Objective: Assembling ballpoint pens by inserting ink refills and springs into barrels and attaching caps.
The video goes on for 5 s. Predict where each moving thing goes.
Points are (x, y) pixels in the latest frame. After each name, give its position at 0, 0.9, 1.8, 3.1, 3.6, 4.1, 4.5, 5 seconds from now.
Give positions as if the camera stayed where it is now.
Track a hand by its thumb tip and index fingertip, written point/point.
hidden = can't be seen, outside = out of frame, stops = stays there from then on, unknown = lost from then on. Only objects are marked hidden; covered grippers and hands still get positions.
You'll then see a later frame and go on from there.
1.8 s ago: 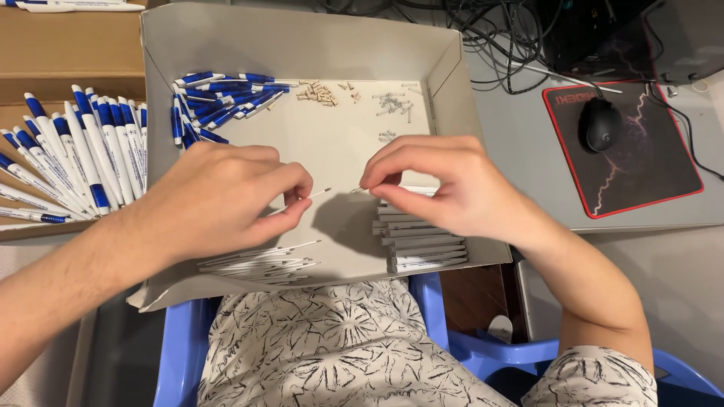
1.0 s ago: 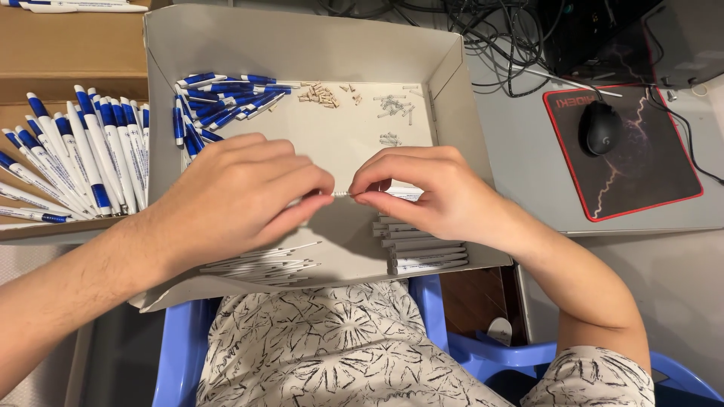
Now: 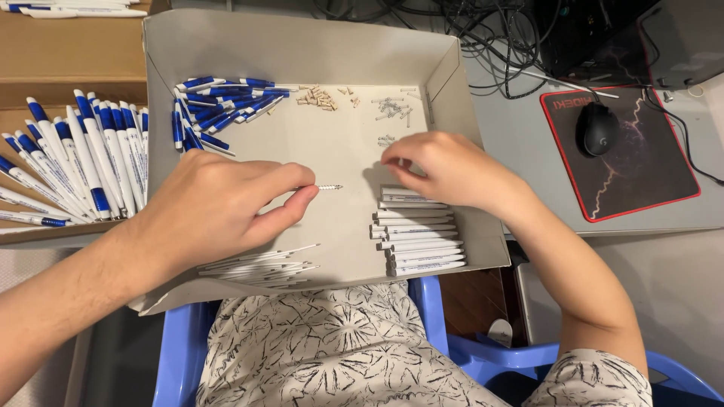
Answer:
thin white ink refill: (303, 190) (300, 190) (308, 190) (344, 169) hidden hidden hidden hidden
white pen barrel: (405, 190) (399, 190) (400, 176) (389, 182) (407, 152) stops
left hand: (305, 188)/(301, 194) (298, 191)/(298, 190) (300, 192)/(308, 186) (319, 192)/(357, 131) (287, 95)/(279, 83) (328, 93)/(332, 87) (332, 96)/(335, 95) (348, 92)/(355, 93)
right hand: (391, 169)/(386, 168) (412, 185)/(410, 191) (407, 181)/(394, 175) (395, 186)/(382, 179) (410, 159)/(412, 143) (406, 164)/(407, 148) (405, 163)/(406, 153) (404, 163)/(402, 155)

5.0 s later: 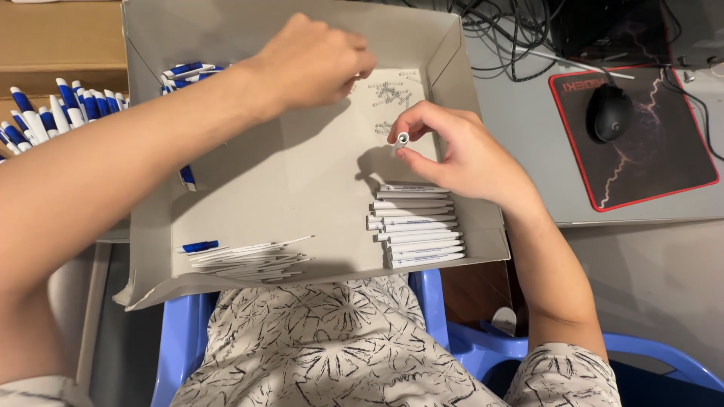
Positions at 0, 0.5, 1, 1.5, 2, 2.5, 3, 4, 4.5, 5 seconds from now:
white pen barrel: (400, 144) (394, 150) (397, 155) (396, 159) (392, 160) (391, 159) (395, 156) stops
small beige click plunger: (358, 76) (369, 131) (380, 153) (385, 154) (384, 153) (383, 152) (389, 150) stops
blue and white pen cap: (187, 176) (187, 176) (187, 176) (187, 176) (187, 176) (187, 176) (189, 178) (193, 181) (201, 182) (268, 164)
left hand: (342, 75)/(350, 77) (357, 138)/(367, 126) (366, 154)/(363, 148) (375, 154)/(366, 150) (361, 160)/(361, 152) (374, 158)/(386, 143) (292, 152)/(291, 142) (167, 167)/(193, 183) (164, 170)/(181, 185) (254, 189)/(270, 171)
right hand: (399, 152)/(397, 142) (400, 158)/(397, 148) (401, 163)/(399, 154) (401, 168)/(399, 156) (399, 169)/(395, 158) (398, 168)/(395, 157) (403, 163)/(400, 152) stops

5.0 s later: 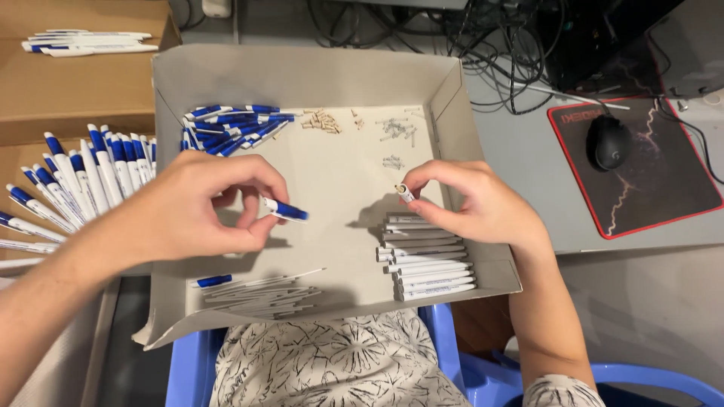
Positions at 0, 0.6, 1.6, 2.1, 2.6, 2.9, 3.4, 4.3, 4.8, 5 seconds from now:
white pen barrel: (406, 194) (410, 212) (402, 214) (389, 225) (378, 219) (368, 225) (376, 208) (378, 218) (368, 229) (368, 231)
small beige click plunger: (400, 188) (366, 211) hidden hidden hidden hidden hidden hidden hidden hidden
blue and white pen cap: (286, 210) (326, 213) (334, 219) (331, 228) (324, 224) hidden hidden (305, 228) (293, 239) (294, 244)
left hand: (268, 229)/(285, 212) (308, 230)/(314, 220) (319, 239)/(340, 210) (318, 245)/(336, 224) (332, 236)/(346, 228) (360, 248)/(358, 230) (313, 213)/(317, 224) (314, 239)/(322, 234) (301, 251)/(297, 240) (303, 253)/(298, 244)
right hand: (412, 203)/(408, 193) (398, 214)/(384, 204) (394, 216)/(368, 206) (386, 227)/(359, 215) (375, 222)/(364, 209) (375, 221)/(389, 217) (404, 213)/(387, 207) (416, 216)/(409, 224) (406, 232)/(394, 226) (408, 228)/(403, 234)

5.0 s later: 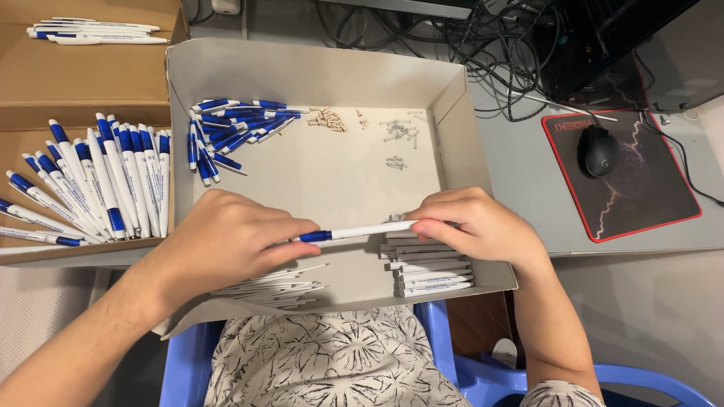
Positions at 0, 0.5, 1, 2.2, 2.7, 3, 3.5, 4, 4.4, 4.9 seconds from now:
left hand: (317, 248)/(310, 240) (313, 244)/(311, 233) (301, 251)/(296, 235) (304, 249)/(299, 234) (304, 248)/(297, 235) (306, 249)/(297, 238) (304, 254)/(301, 238) stops

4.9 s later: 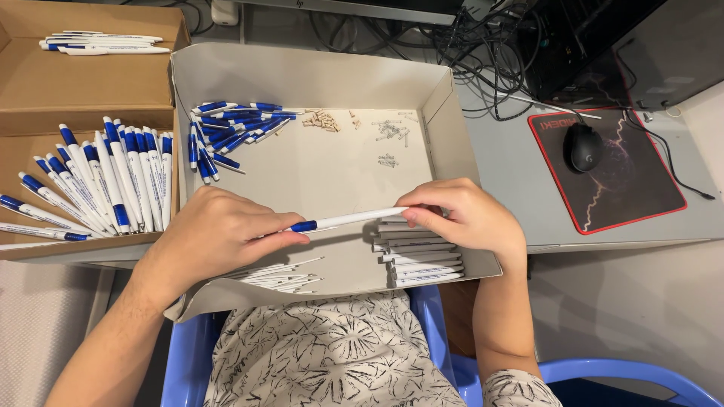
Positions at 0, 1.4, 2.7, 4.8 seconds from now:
white pen barrel: (362, 217) (362, 219) (364, 227) (132, 68)
blue and white pen cap: (302, 226) (303, 228) (303, 231) (76, 71)
left hand: (303, 240)/(301, 228) (304, 239)/(298, 228) (304, 240)/(287, 237) (68, 73)/(60, 70)
right hand: (406, 213)/(401, 214) (401, 223)/(396, 214) (400, 228)/(397, 226) (404, 218)/(400, 222)

